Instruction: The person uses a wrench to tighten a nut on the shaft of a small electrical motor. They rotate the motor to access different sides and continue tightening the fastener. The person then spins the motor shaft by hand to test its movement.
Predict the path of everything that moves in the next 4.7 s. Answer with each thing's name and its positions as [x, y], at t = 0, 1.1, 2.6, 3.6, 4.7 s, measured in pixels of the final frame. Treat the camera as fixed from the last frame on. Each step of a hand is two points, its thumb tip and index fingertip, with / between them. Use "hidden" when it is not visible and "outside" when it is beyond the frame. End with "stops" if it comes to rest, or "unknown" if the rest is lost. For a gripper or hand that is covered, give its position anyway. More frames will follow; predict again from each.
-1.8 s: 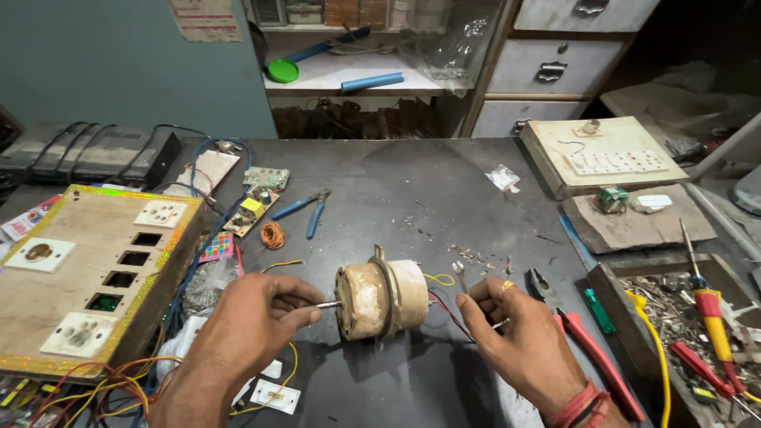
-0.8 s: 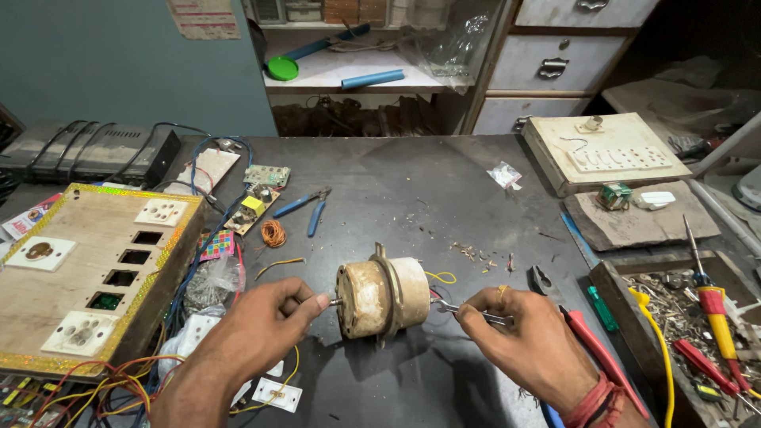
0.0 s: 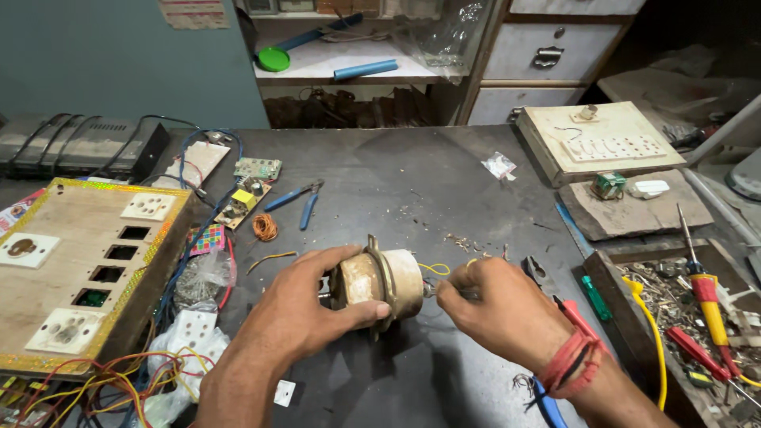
small silver wrench: [435, 289] [428, 300] [466, 270] [475, 302] [451, 303]
left hand: [388, 309]/[355, 242] [377, 307]/[354, 247] [309, 277]/[287, 323] [324, 269]/[293, 288] [378, 268]/[331, 247]
right hand: [443, 289]/[454, 287] [423, 315]/[427, 328] [464, 279]/[465, 298] [451, 297]/[455, 302] [454, 309]/[453, 321]

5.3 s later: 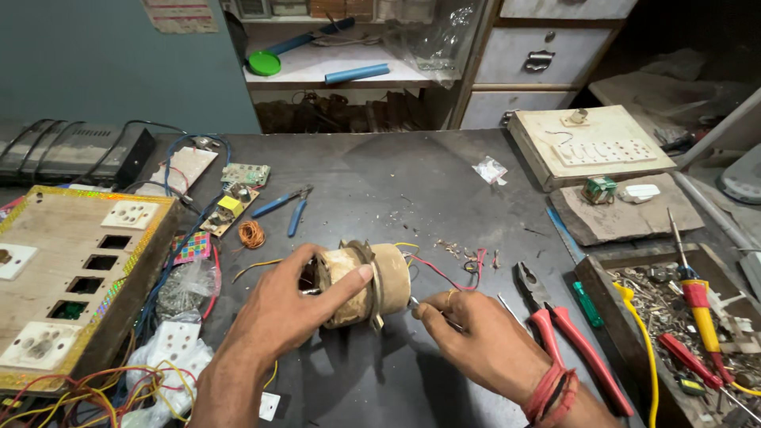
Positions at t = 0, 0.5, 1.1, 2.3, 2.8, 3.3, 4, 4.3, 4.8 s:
small beige electric motor: [365, 284] [339, 276] [354, 283] [362, 292] [348, 280] [343, 277] [373, 295] stops
small silver wrench: [442, 317] [369, 327] [447, 321] [428, 338] [402, 299] [461, 268] [451, 298] [447, 286] [450, 299]
left hand: [368, 272]/[327, 264] [326, 263]/[320, 263] [344, 276]/[323, 262] [363, 293]/[340, 272] [336, 269]/[328, 262] [326, 265]/[324, 263] [360, 262]/[352, 270] [370, 263]/[345, 269] [375, 265]/[333, 271]
right hand: [417, 310]/[417, 306] [375, 342]/[379, 328] [423, 312]/[426, 302] [415, 328]/[414, 316] [402, 310]/[404, 294] [439, 281]/[444, 288] [425, 295]/[428, 328] [436, 292]/[440, 316] [429, 298]/[432, 326]

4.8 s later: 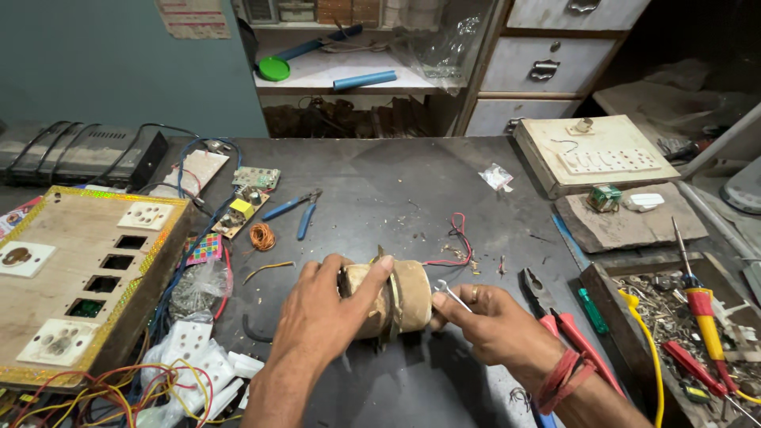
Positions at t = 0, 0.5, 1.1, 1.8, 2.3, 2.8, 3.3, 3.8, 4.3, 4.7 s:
small silver wrench: [459, 302] [459, 286] [484, 297] [481, 319] [468, 307] [457, 297] stops
left hand: [386, 268]/[344, 273] [370, 267]/[327, 281] [376, 265]/[336, 277] [372, 264]/[337, 282] [358, 263]/[331, 280] [322, 277]/[320, 294] [318, 323]/[310, 316] [316, 299]/[300, 305] [322, 287]/[307, 322] [330, 294]/[314, 314]
right hand: [438, 301]/[440, 328] [462, 291]/[465, 310] [441, 299]/[448, 302] [437, 316]/[442, 308] [435, 322]/[442, 311] [429, 293]/[432, 316] [433, 292]/[441, 309] [442, 288]/[444, 314] stops

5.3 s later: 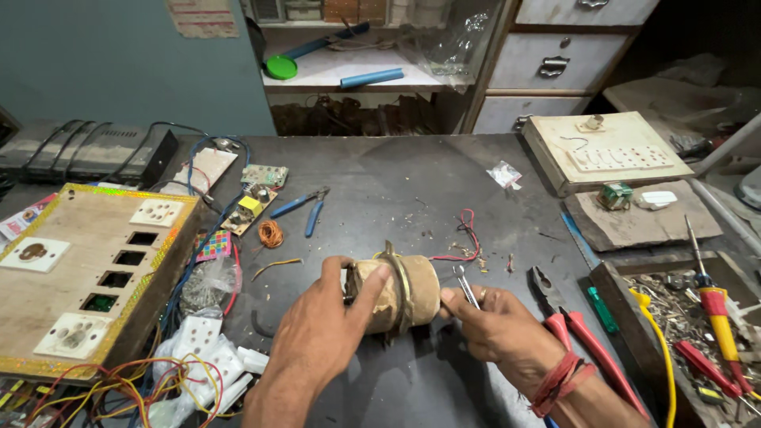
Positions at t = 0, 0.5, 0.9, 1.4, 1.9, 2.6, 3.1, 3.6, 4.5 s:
small beige electric motor: [395, 292] [389, 294] [388, 293] [372, 296] [373, 297] [375, 296] [400, 302] [391, 291] [400, 313]
small silver wrench: [467, 291] [468, 298] [465, 298] [451, 310] [445, 302] [446, 299] [462, 278] [474, 292] [463, 281]
left hand: [382, 273]/[338, 267] [368, 270]/[333, 274] [362, 268]/[334, 272] [335, 265]/[322, 281] [333, 266]/[322, 286] [335, 269]/[326, 288] [387, 274]/[356, 277] [381, 332]/[354, 258] [392, 363]/[370, 278]
right hand: [447, 291]/[461, 318] [442, 307]/[434, 308] [447, 300]/[448, 322] [427, 303]/[423, 324] [420, 306]/[416, 304] [424, 297]/[423, 305] [442, 268]/[436, 287] [441, 294]/[436, 290] [441, 278]/[444, 304]

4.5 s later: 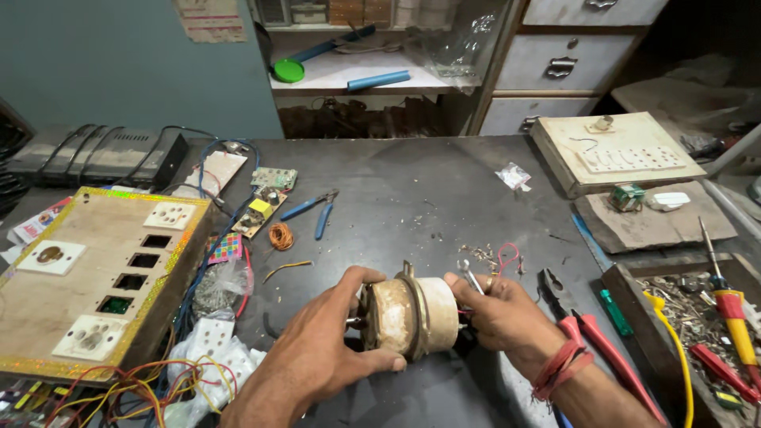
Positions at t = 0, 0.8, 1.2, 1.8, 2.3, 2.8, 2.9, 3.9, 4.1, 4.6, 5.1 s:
small beige electric motor: [411, 315] [410, 316] [412, 315] [411, 299] [436, 299] [385, 282] [390, 283] [391, 283] [391, 284] [396, 286] [406, 290]
small silver wrench: [474, 283] [470, 289] [470, 305] [474, 321] [490, 297] [479, 326] stops
red-handled pliers: [581, 332] [581, 332] [581, 332] [581, 332] [581, 332] [581, 332] [586, 333] [502, 330] [508, 329] [555, 319] [555, 319]
left hand: [404, 366]/[381, 280] [345, 311]/[323, 347] [369, 311]/[334, 274] [425, 331]/[381, 278] [460, 345]/[429, 251] [435, 307]/[343, 251] [433, 311]/[349, 250] [435, 313]/[357, 253] [432, 316]/[358, 255] [433, 319]/[369, 262] [440, 330]/[383, 266]
right hand: [452, 280]/[455, 305] [457, 282]/[463, 306] [443, 294]/[455, 298] [444, 334]/[460, 318] [496, 295]/[495, 299] [534, 366]/[566, 282] [548, 364]/[589, 301] [488, 327]/[489, 316] [502, 321]/[498, 316] [497, 286]/[491, 283] [486, 272]/[479, 313]

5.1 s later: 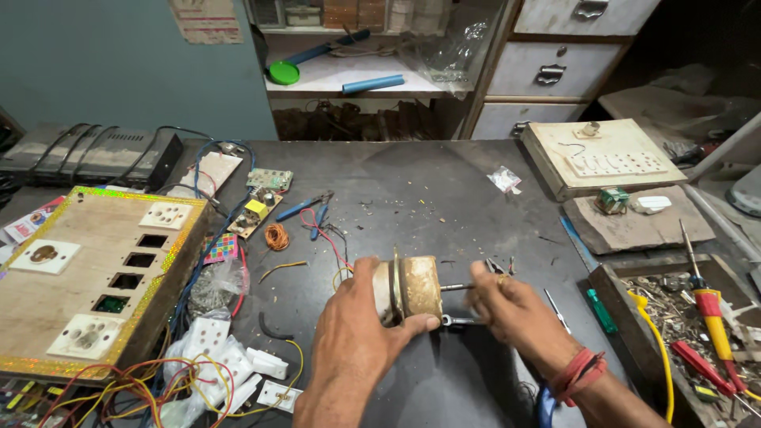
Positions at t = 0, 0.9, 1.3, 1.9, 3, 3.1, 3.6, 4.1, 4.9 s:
left hand: [433, 327]/[378, 265] [432, 331]/[378, 258] [434, 330]/[378, 255] [427, 329]/[372, 255] stops
right hand: [478, 272]/[472, 311] [464, 295]/[469, 313] [481, 274]/[497, 319] [463, 286]/[466, 308] [469, 288]/[479, 313] [461, 297]/[472, 316] [463, 291]/[475, 314] [463, 288]/[477, 314] [459, 293]/[457, 301]

